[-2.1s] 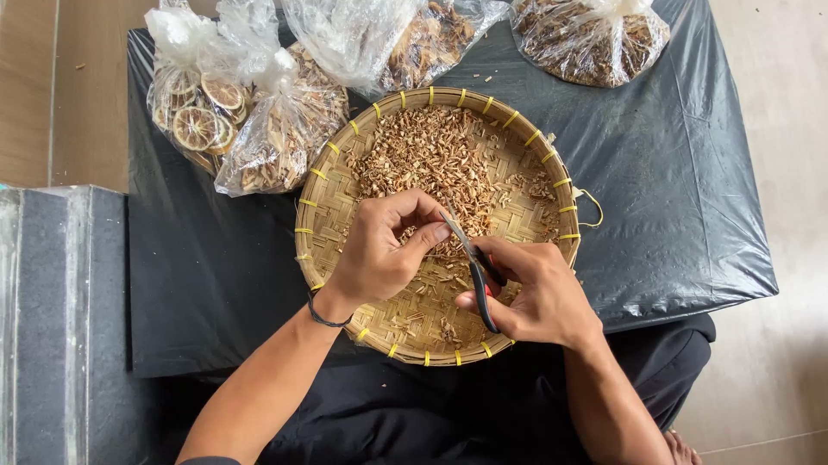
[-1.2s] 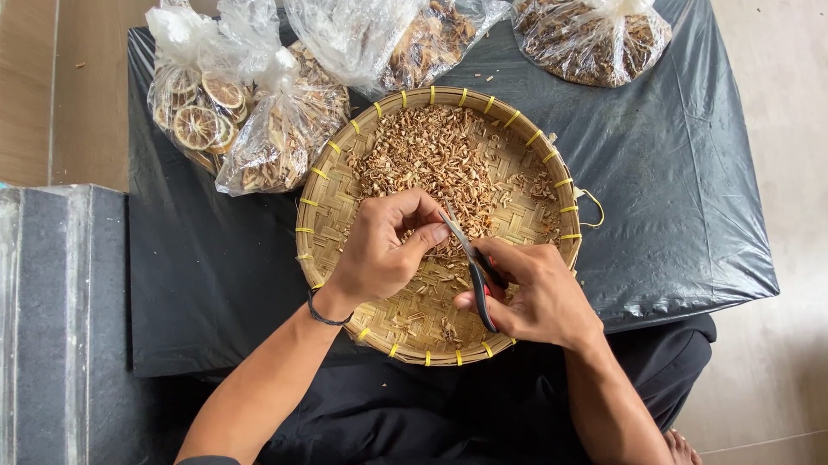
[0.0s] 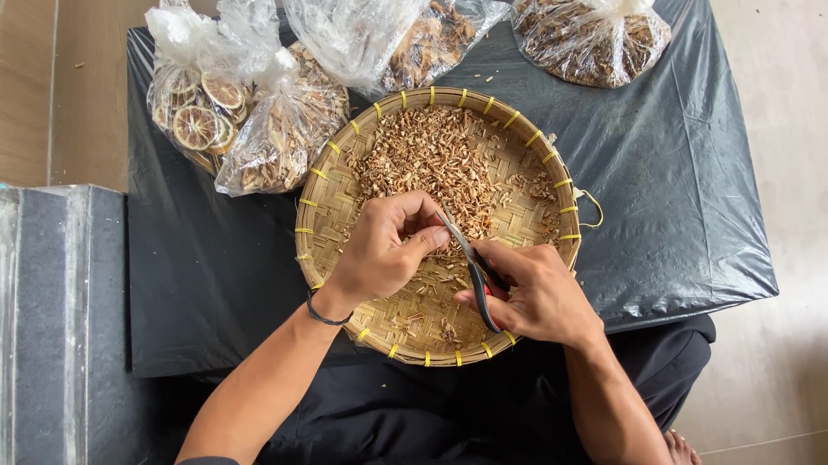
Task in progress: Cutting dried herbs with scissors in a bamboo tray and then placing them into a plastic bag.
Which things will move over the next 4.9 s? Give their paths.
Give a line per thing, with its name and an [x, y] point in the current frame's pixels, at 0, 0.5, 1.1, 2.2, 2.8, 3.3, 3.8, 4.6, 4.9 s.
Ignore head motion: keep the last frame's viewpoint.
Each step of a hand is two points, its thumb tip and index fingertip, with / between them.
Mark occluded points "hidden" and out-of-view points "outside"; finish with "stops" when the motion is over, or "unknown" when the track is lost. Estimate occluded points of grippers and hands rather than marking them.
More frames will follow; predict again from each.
black and red scissors: [476, 267] [475, 271] [474, 271] [494, 257] [486, 262] stops
open clear plastic bag of dried herb slices: [395, 36] [395, 36] [395, 36] [395, 36] [395, 36] outside outside outside outside
left hand: [446, 230]/[449, 240] [446, 237]/[449, 247] [444, 237]/[448, 246] [438, 218]/[443, 233] [420, 184]/[424, 202] [379, 26]/[377, 17] [440, 26]/[444, 24] [432, 50]/[429, 53] [433, 32]/[424, 34]
right hand: [457, 293]/[459, 258] [460, 298]/[460, 260] [457, 303]/[460, 267] [474, 286]/[473, 255] [469, 293]/[468, 261] [461, 298]/[472, 269] stops

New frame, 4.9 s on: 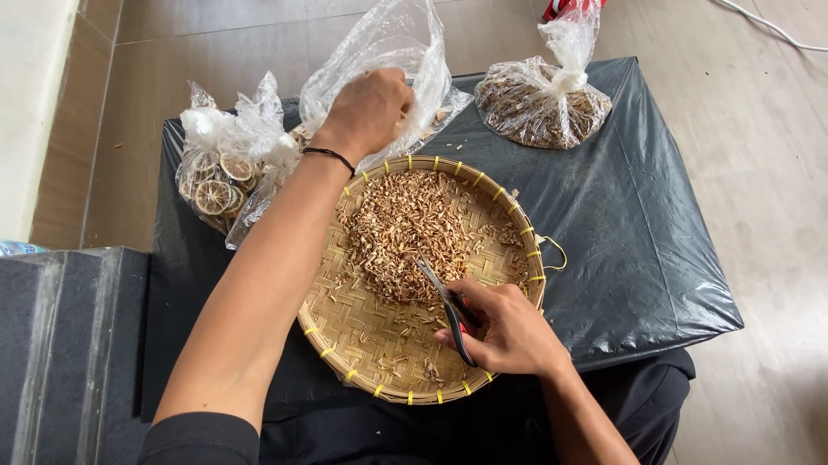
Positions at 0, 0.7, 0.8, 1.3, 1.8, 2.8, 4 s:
open clear plastic bag of dried herb slices: [387, 90] [383, 90] [383, 91] [384, 92] [385, 97] [378, 93] [388, 108]
left hand: [408, 115]/[401, 116] [376, 86]/[376, 79] [364, 80]/[376, 72] [399, 136]/[396, 117] [392, 138]/[391, 139] [374, 116]/[375, 111] [443, 182]/[446, 175]

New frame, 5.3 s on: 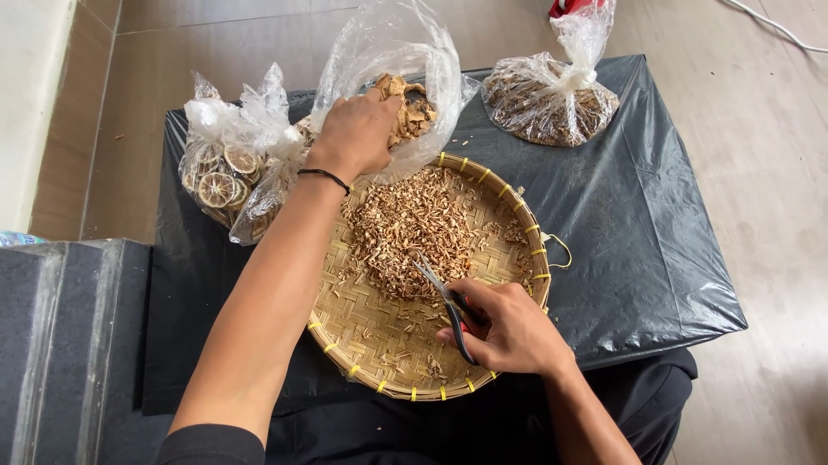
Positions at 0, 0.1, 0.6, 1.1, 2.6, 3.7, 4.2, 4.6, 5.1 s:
left hand: [375, 140]/[390, 126] [364, 143]/[393, 127] [408, 120]/[423, 98] [373, 153]/[370, 105] [373, 142]/[382, 146] [388, 109]/[381, 110] [383, 100]/[389, 93] [382, 101]/[384, 97] [383, 110]/[388, 85]

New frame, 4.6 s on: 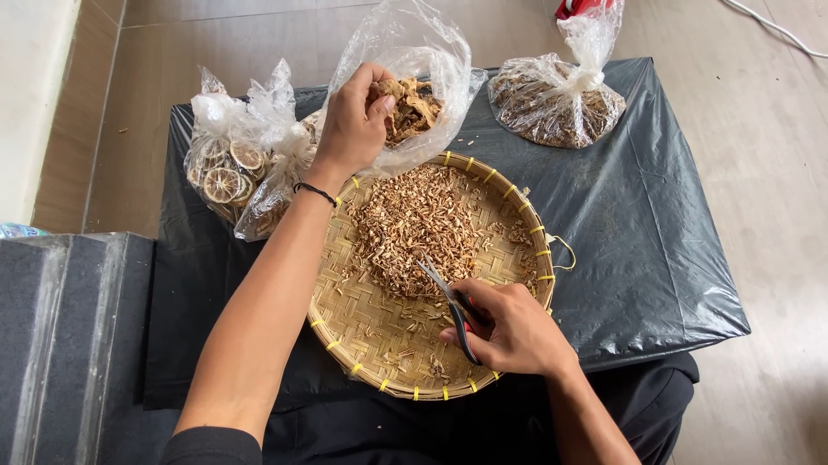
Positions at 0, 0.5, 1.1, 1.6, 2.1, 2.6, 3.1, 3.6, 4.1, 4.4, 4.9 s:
small dried herb piece: [386, 92] [397, 105] [420, 165] [421, 224] [432, 248] [434, 251] [432, 254] [437, 262] [440, 263] [442, 269] [437, 259]
left hand: [390, 99]/[392, 95] [390, 108]/[396, 83] [416, 171]/[434, 162] [418, 224]/[423, 213] [429, 252]/[428, 229] [434, 258]/[432, 253] [428, 253]/[430, 270] [429, 261]/[432, 278] [435, 263]/[428, 283] [435, 269]/[432, 291] [428, 258]/[431, 277]
right hand: [440, 332]/[450, 310] [441, 331]/[452, 312] [447, 325]/[446, 292] [447, 322]/[444, 290] [445, 324]/[441, 294] [451, 317]/[447, 297] [448, 324]/[447, 301] [444, 326]/[443, 302] [444, 322]/[444, 300] [446, 323]/[450, 302] [452, 320]/[453, 302]

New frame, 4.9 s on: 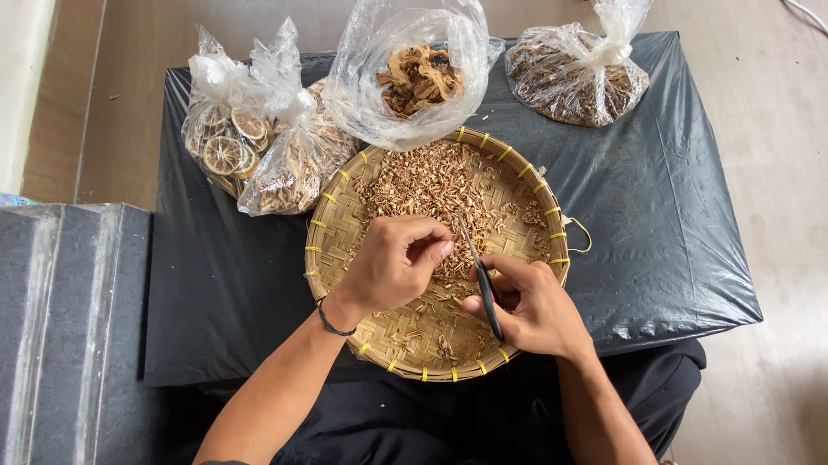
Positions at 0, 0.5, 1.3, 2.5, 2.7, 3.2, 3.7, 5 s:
left hand: [444, 239]/[447, 259] [450, 238]/[460, 254] [449, 242]/[463, 254] [449, 239]/[456, 253] [447, 237]/[456, 250] [451, 246]/[453, 262] [455, 250]/[456, 266] [441, 241]/[445, 256]

